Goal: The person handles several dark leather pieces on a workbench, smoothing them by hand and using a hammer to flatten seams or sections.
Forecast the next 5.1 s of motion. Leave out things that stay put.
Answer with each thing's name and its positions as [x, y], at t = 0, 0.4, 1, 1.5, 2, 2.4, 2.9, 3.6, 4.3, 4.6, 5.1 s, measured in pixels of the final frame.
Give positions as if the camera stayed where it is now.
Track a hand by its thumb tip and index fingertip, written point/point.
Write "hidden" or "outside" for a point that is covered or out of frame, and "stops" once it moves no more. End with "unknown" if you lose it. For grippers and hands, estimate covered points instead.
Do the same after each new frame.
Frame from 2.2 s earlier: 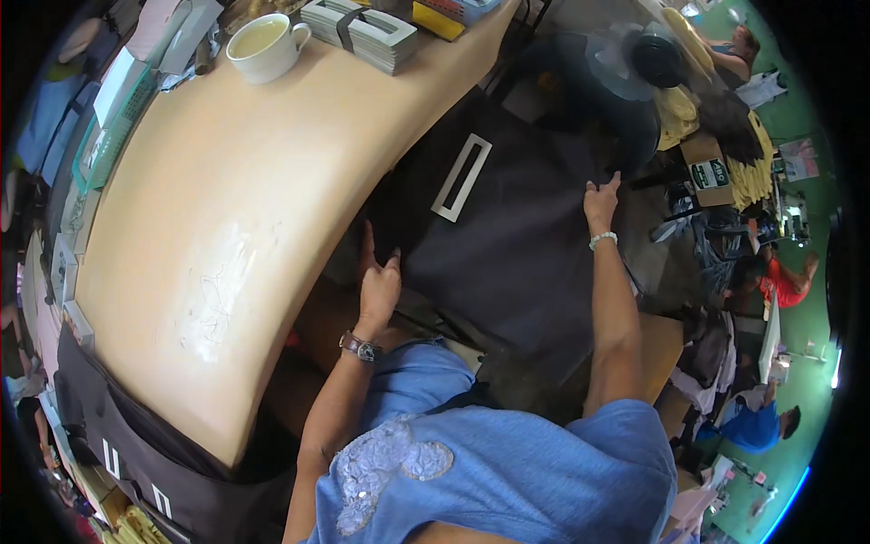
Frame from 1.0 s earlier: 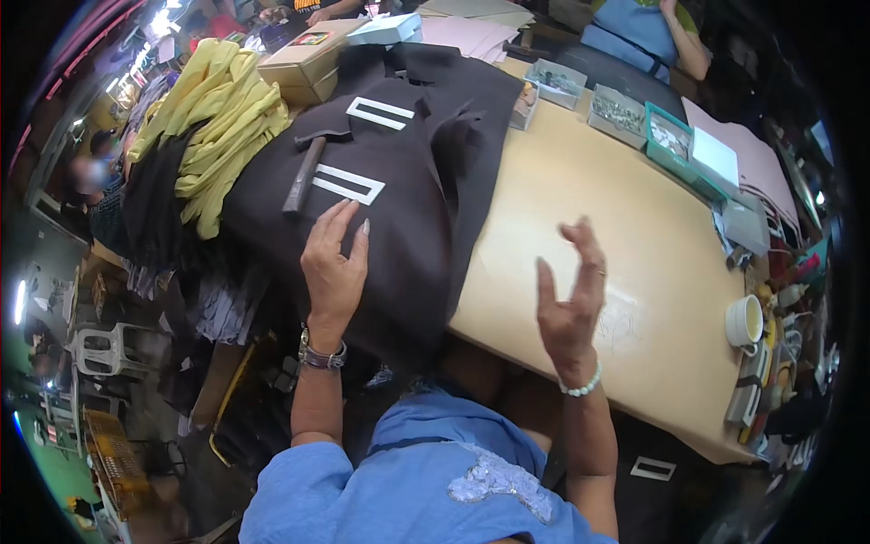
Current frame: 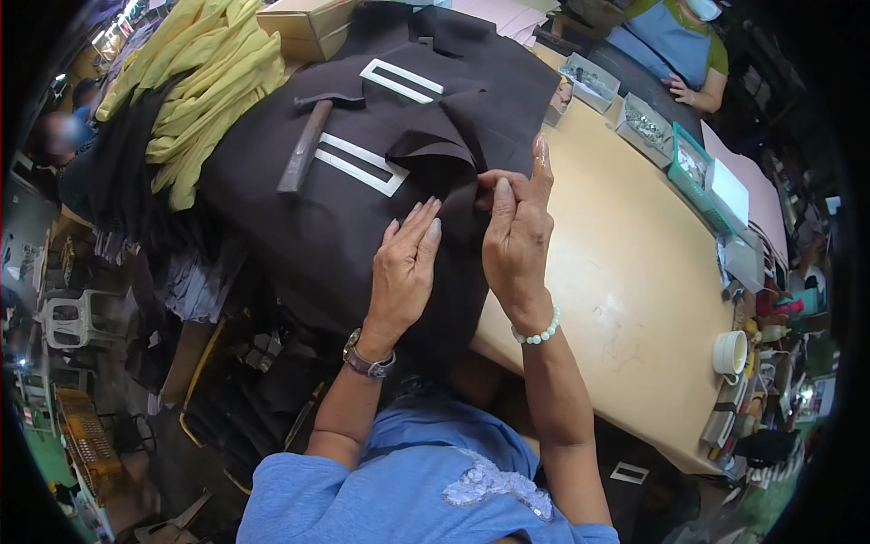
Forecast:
hammer with dark wooden handle: [307, 141] [307, 141] [309, 113] [294, 136] [301, 148] stops
dark leather panel with white rectangular frame: [374, 218] [393, 226] [398, 240] [498, 266] [570, 334] [563, 375] [574, 391] stops
left hand: [434, 225]/[437, 203] [385, 190]/[370, 157] [307, 142]/[294, 121] [291, 161]/[278, 140] [549, 354]/[562, 303] [586, 369]/[603, 332] [570, 355]/[583, 301] [559, 388]/[573, 329] [555, 389]/[569, 329] [564, 391]/[573, 332] [565, 383]/[578, 328]
right hand: [494, 185]/[540, 141] [486, 202]/[545, 162] [541, 225]/[578, 202] [689, 327]/[716, 316] [699, 368]/[722, 360] [694, 373]/[719, 369] [676, 436]/[700, 436] [720, 341]/[755, 332] [726, 378]/[731, 368] [724, 381]/[734, 357] [645, 417]/[655, 385]

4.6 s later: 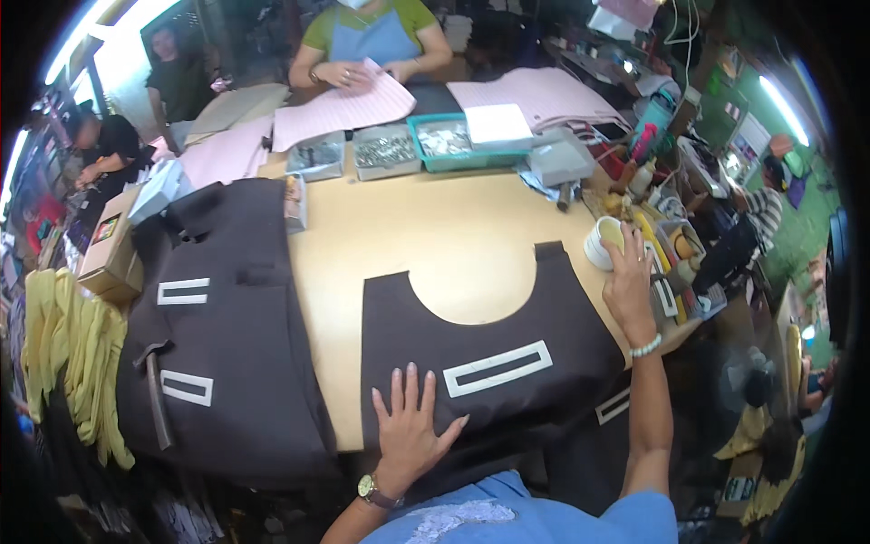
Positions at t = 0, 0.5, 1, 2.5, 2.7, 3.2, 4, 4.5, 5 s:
dark leather panel with white rectangular frame: [496, 401] [496, 401] [496, 401] [496, 401] [496, 401] [496, 401] [483, 411] [443, 324] [373, 124]
right hand: [615, 274]/[606, 248] [565, 371]/[546, 344] [551, 378]/[545, 347] [467, 402]/[451, 359] [469, 391]/[448, 354] [508, 397]/[462, 394] [603, 379]/[631, 368] [604, 195]/[602, 178] [623, 20]/[625, 10]

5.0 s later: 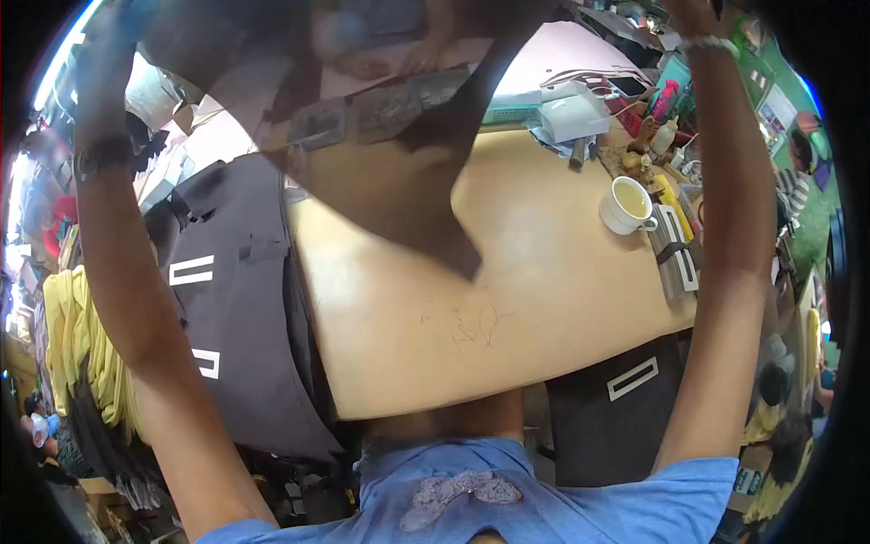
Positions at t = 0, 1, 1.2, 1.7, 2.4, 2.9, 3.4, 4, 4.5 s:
dark leather panel with white rectangular frame: [367, 82] [472, 302] [469, 281] [451, 250] [440, 241] [447, 244] [447, 244] [447, 255] [475, 269]
left hand: [141, 16]/outside [374, 351]/[376, 318] [367, 299]/[374, 269] [333, 200]/[331, 163] [336, 178]/[322, 140] [432, 364]/[428, 305] [435, 377]/[424, 321] [332, 368]/[331, 339] [323, 389]/[331, 377]
right hand: outside [593, 273]/[612, 236] [565, 227]/[576, 187] [546, 148]/[551, 105] [511, 119]/[531, 86] [428, 352]/[443, 283] [565, 294]/[596, 257] [593, 268]/[632, 236] [628, 258]/[665, 248]

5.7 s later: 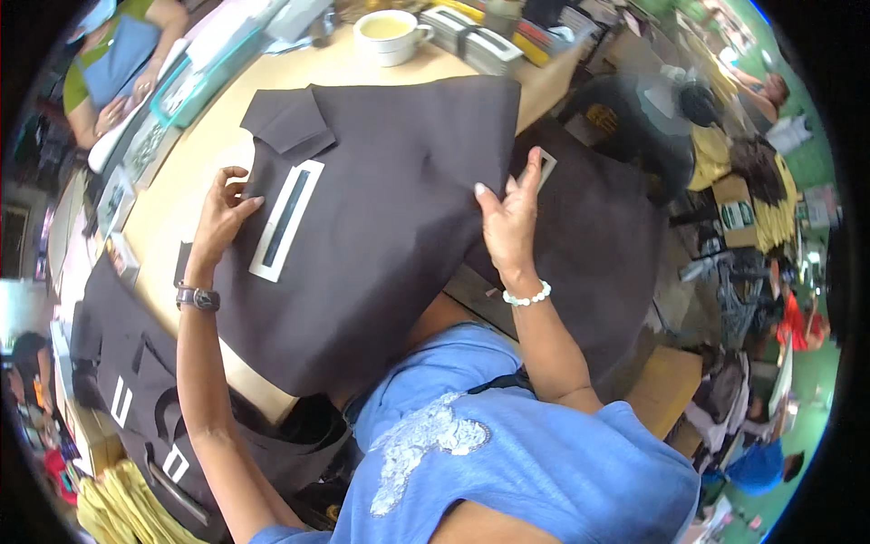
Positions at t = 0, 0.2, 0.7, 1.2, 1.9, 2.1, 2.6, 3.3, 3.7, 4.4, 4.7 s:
hammer with dark wooden handle: [173, 490] [173, 490] [173, 490] [173, 490] [173, 490] [173, 490] [173, 490] [173, 490] [173, 490] [170, 508] [173, 501]
dark leather panel with white rectangular frame: [367, 224] [436, 216] [604, 262] [599, 271] [605, 268] [599, 274] [598, 277] [521, 290] stops
dark leather panel with white rectangular frame: [224, 469] [224, 469] [224, 469] [224, 469] [224, 469] [224, 469] [224, 469] [224, 469] [224, 469] [216, 421] [240, 381]
left hand: [262, 201]/[254, 180] [347, 192]/[353, 153] [564, 207]/[569, 173] [543, 239]/[547, 220] [543, 240]/[551, 225] [527, 245]/[536, 236] [524, 245]/[533, 239] [378, 304]/[354, 270] [196, 476]/[180, 484] [181, 506]/[180, 516] [186, 502]/[185, 509]
right hand: [480, 188]/[533, 151] [559, 211]/[597, 193] [677, 256]/[697, 254] [655, 292]/[651, 285] [654, 311]/[663, 311] [629, 340]/[641, 339] [622, 364]/[638, 351] [402, 203]/[415, 146] [188, 398]/[129, 355] [180, 287]/[159, 241] [224, 186]/[215, 139]

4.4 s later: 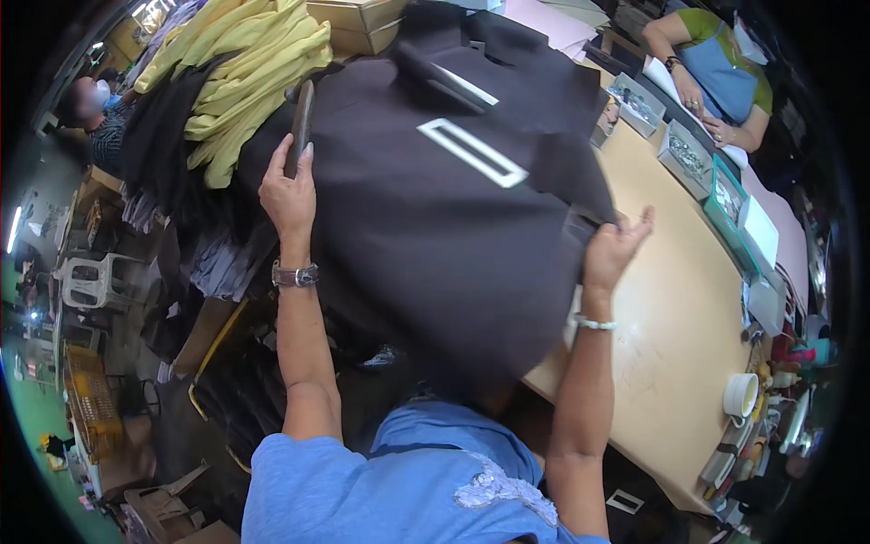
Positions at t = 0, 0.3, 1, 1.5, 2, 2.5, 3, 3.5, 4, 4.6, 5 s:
hammer with dark wooden handle: [300, 125] [309, 131] [334, 135] stops
dark leather panel with white rectangular frame: [442, 231] [476, 256] [543, 297] [587, 368] [595, 380] [589, 401] stops
left hand: [308, 147]/[288, 137] [312, 155]/[296, 145] [471, 177]/[460, 131] [555, 415]/[571, 370] [621, 381]/[645, 319] [562, 430]/[602, 361] [559, 429]/[595, 367] [561, 427]/[598, 368] stops
right hand: [608, 228]/[645, 206] [679, 286]/[709, 273] [718, 413]/[735, 421] [677, 448]/[703, 461] [696, 420]/[740, 411] [660, 451]/[700, 448] [731, 390]/[742, 399] [723, 421]/[729, 401] [655, 418]/[672, 388] [660, 407]/[667, 395] [654, 417]/[676, 384]

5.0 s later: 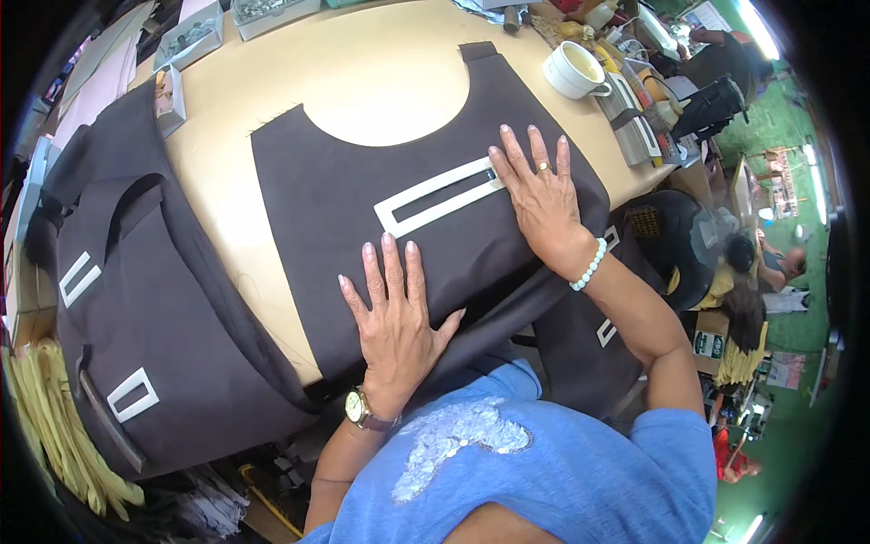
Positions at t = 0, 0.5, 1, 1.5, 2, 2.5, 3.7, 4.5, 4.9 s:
dark leather panel with white rectangular frame: [449, 252] [449, 252] [449, 252] [449, 252] [449, 252] [449, 252] [445, 243] [328, 116] outside
right hand: [518, 191]/[498, 147] [500, 202]/[480, 157] [413, 238]/[386, 193] [438, 242]/[387, 219] [520, 197]/[495, 156] [465, 229]/[437, 189] [607, 189]/[619, 156] outside unknown

